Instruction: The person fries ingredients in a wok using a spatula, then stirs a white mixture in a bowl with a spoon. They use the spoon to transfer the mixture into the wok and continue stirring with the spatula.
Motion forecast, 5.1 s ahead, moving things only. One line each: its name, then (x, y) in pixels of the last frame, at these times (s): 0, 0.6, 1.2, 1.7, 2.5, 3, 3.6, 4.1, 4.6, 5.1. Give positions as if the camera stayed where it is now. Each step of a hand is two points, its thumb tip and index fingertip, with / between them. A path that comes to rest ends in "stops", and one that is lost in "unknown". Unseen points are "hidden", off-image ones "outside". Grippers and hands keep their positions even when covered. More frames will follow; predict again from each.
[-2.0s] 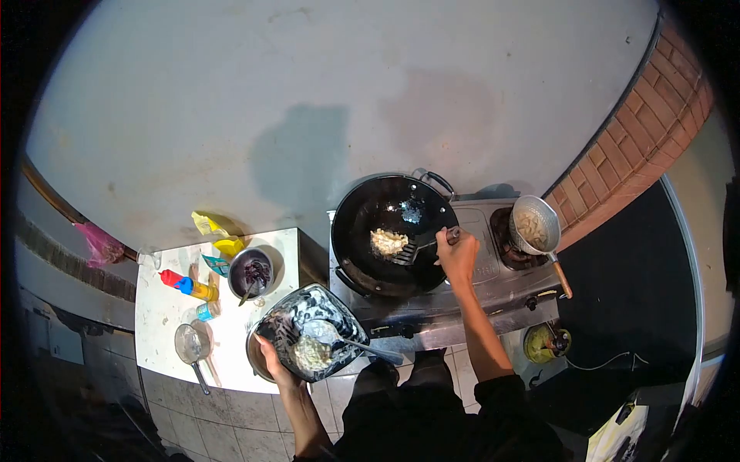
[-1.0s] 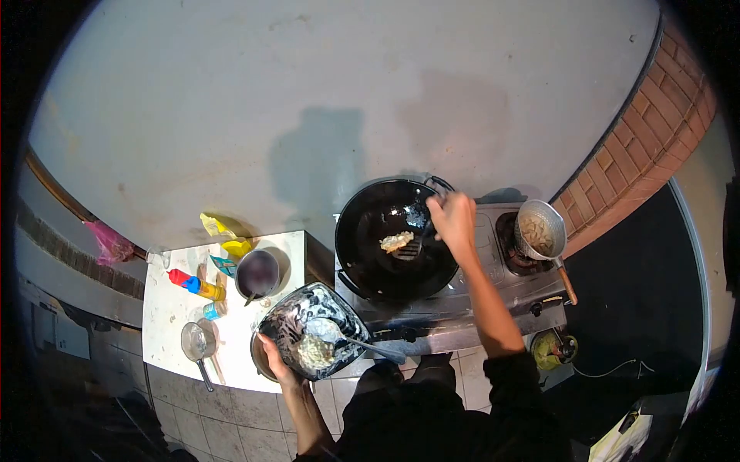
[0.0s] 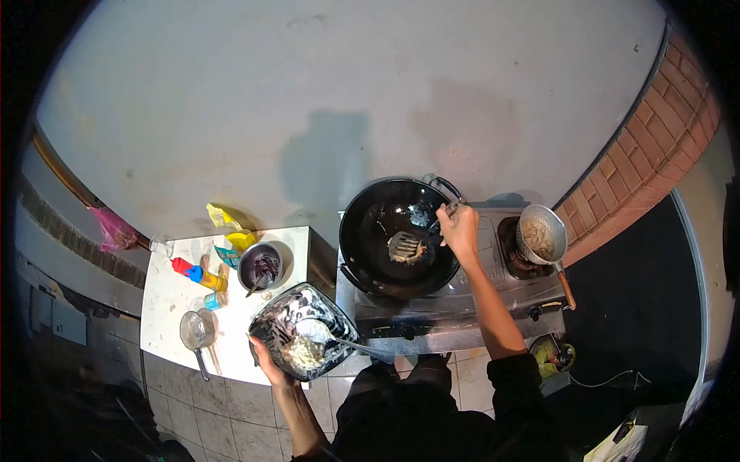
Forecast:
black slotted spatula: (424, 234) (429, 248) (434, 242) (460, 249) (430, 244) (425, 253) (428, 247) (446, 248) (424, 242) (415, 238)
black square bowl of white batter: (303, 331) (303, 330) (321, 339) (376, 369) (393, 382) (391, 389) (386, 388) (390, 386) stops
metal spoon: (342, 342) (342, 341) (364, 347) (416, 367) (431, 377) (435, 381) (433, 388) stops
left hand: (246, 339)/(259, 317) (244, 338)/(259, 314) (263, 348)/(277, 325) (328, 393)/(334, 365) (343, 406)/(354, 380) (341, 420)/(349, 388) (337, 424)/(339, 390) (340, 417)/(348, 387) stops
right hand: (439, 207)/(443, 222) (455, 234)/(456, 243) (463, 222)/(456, 233) (492, 229)/(484, 239) (449, 217)/(444, 230) (443, 228)/(439, 241) (454, 222)/(448, 231) (479, 218)/(470, 226) (440, 213)/(437, 228) (430, 222)/(433, 232)

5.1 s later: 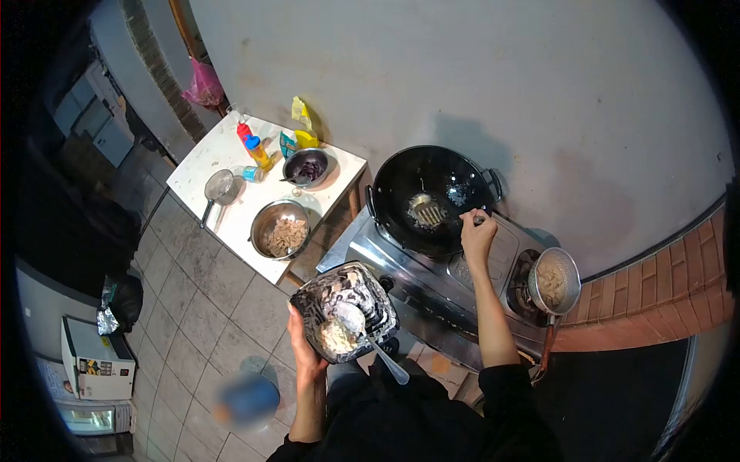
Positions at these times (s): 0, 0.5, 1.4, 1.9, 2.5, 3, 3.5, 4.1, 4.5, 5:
black slotted spatula: (449, 216) (451, 226) (482, 233) (469, 238) (466, 258) (468, 267) (466, 267) stops
black square bowl of white batter: (343, 311) (344, 309) (344, 310) (350, 307) (354, 309) (355, 309) (357, 310) (377, 302) (460, 285) (477, 266)
metal spoon: (371, 342) (369, 340) (368, 342) (372, 344) (375, 344) (376, 347) (377, 348) (398, 342) (496, 344) (511, 345)
left hand: (287, 306)/(312, 293) (288, 299)/(314, 288) (288, 300)/(314, 289) (294, 292)/(321, 284) (296, 291)/(323, 282) (298, 290)/(325, 283) (299, 290)/(329, 281) (315, 286)/(341, 266) (385, 268)/(427, 236) (394, 249)/(441, 216)
right hand: (469, 210)/(466, 220) (472, 213)/(470, 223) (502, 250)/(498, 240) (493, 284)/(494, 268) (491, 299)/(492, 278) (488, 305)/(492, 293) (480, 304)/(490, 295) (409, 385)/(421, 359) (499, 365)/(501, 363) (545, 364)/(514, 375)

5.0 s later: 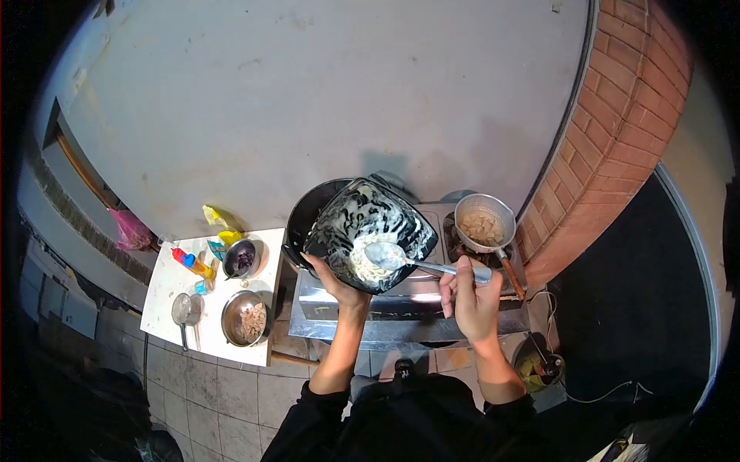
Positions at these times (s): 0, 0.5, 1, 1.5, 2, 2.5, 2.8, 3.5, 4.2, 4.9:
black square bowl of white batter: (370, 234) (369, 234) (367, 239) (406, 246) (429, 245) (461, 275) (477, 289) (530, 289) (509, 289) (510, 288)
metal spoon: (422, 264) (432, 253) (409, 281) (447, 274) (459, 284) (461, 327) (500, 346) (528, 336) (533, 306) (545, 312)
left hand: (304, 255)/(328, 220) (307, 259)/(326, 226) (306, 263)/(321, 231) (340, 256)/(360, 224) (362, 234)/(398, 215) (402, 243)/(443, 235) (421, 255)/(462, 245) (493, 286)/(500, 257) (476, 284)/(480, 267) (462, 273)/(484, 257)
right hand: (460, 260)/(447, 285) (473, 253)/(457, 279) (441, 273)/(437, 299) (476, 273)/(467, 296) (489, 294)/(471, 317) (486, 344)/(471, 356) (508, 371)/(494, 384) (538, 351)/(530, 345) (558, 311)/(537, 307) (552, 331)/(553, 316)

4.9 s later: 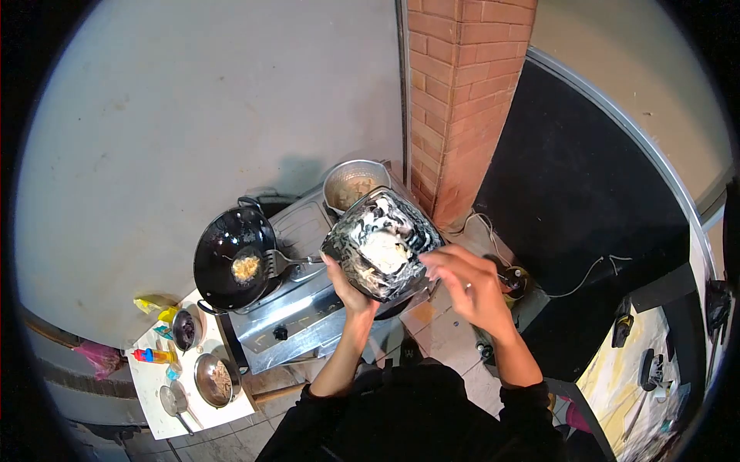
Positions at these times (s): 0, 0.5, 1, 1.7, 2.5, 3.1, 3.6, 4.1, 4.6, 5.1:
black square bowl of white batter: (384, 245) (382, 251) (383, 267) (387, 264) (383, 263) (373, 269) (366, 278) (377, 277) (367, 269) (361, 267)
metal spoon: (416, 256) (415, 270) (411, 267) (420, 294) (401, 286) (389, 289) (391, 292) (378, 301) (375, 311) (370, 311)
left hand: (320, 256)/(345, 228) (315, 261)/(343, 230) (318, 266)/(345, 237) (340, 279)/(343, 246) (332, 280)/(341, 255) (308, 284)/(326, 253) (301, 284)/(324, 253) (310, 276)/(338, 246) (298, 264)/(338, 249) (297, 263)/(336, 251)
right hand: (438, 272)/(429, 256) (440, 290)/(429, 270) (440, 288)/(427, 265) (437, 308)/(430, 300) (423, 293)/(413, 286) (419, 318)/(402, 299) (421, 317)/(406, 299) (412, 335)/(391, 318) (414, 340)/(384, 325) (412, 338)/(385, 320)

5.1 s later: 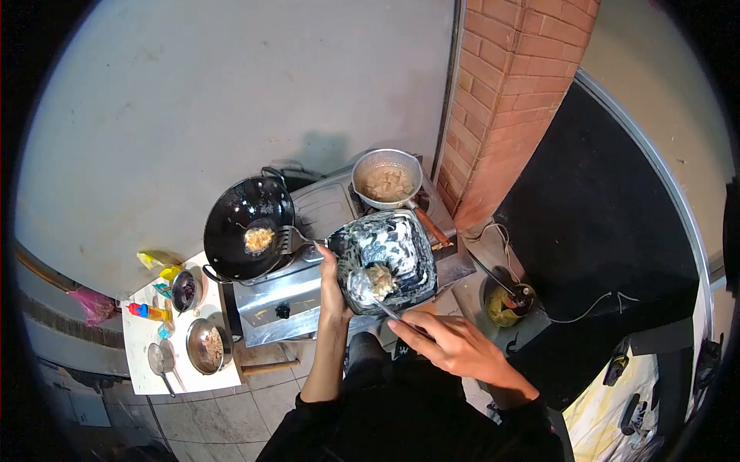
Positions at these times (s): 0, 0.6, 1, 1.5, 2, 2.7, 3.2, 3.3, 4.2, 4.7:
black square bowl of white batter: (380, 261) (383, 267) (366, 280) (285, 291) (269, 275) (210, 317) (236, 359) (247, 364) (295, 402) (300, 411)
metal spoon: (384, 308) (410, 302) (399, 296) (324, 296) (293, 322) (237, 335) (265, 377) (274, 380) (305, 415) (309, 423)
left hand: (316, 246)/(357, 239) (314, 253)/(345, 242) (298, 279)/(331, 247) (223, 305)/(256, 265) (229, 298)/(241, 268) (185, 340)/(191, 322) (210, 381)/(215, 365) (221, 386)/(229, 370) (279, 416)/(286, 404) (284, 424)/(292, 412)
right hand: (421, 343)/(398, 321) (448, 332)/(425, 312) (434, 322)/(419, 306) (363, 318)/(347, 302) (303, 342)/(305, 343) (257, 359)/(256, 336) (290, 321)/(291, 313) (289, 323)/(291, 314) (284, 311)/(288, 311) (284, 309)/(289, 309)

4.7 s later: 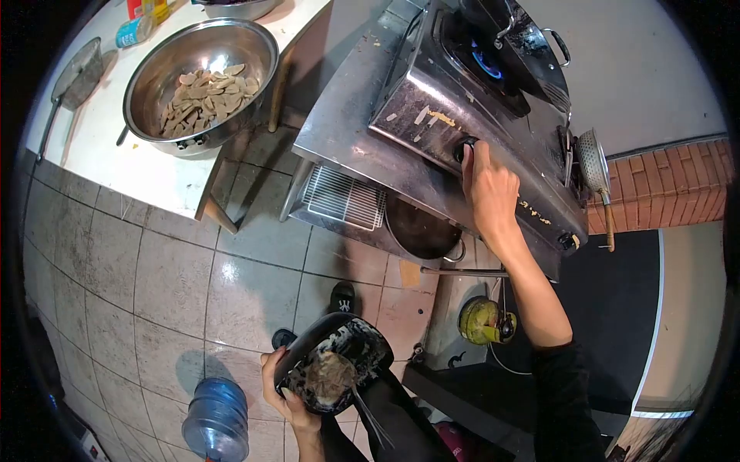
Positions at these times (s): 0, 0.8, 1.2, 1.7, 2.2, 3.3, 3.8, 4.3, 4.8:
black square bowl of white batter: (333, 363) (336, 366) (338, 365) (426, 384) (685, 269) (678, 136) (695, 136) (698, 133) (694, 124)
metal spoon: (358, 402) (362, 404) (365, 402) (455, 452) (662, 361) (713, 194) (716, 195) (699, 203) (716, 196)
left hand: (286, 391)/(283, 349) (284, 398)/(283, 351) (285, 398)/(283, 350) (291, 457)/(308, 350) (721, 267)/(687, 208) (674, 53)/(652, 72) unknown
right hand: (467, 151)/(478, 159) (466, 150)/(478, 158) (466, 159)/(485, 163) (499, 453)/(530, 385) (658, 384)/(683, 307) (712, 227)/(716, 204) (717, 233)/(717, 213) (702, 212)/(695, 206) (719, 208)/(712, 200)

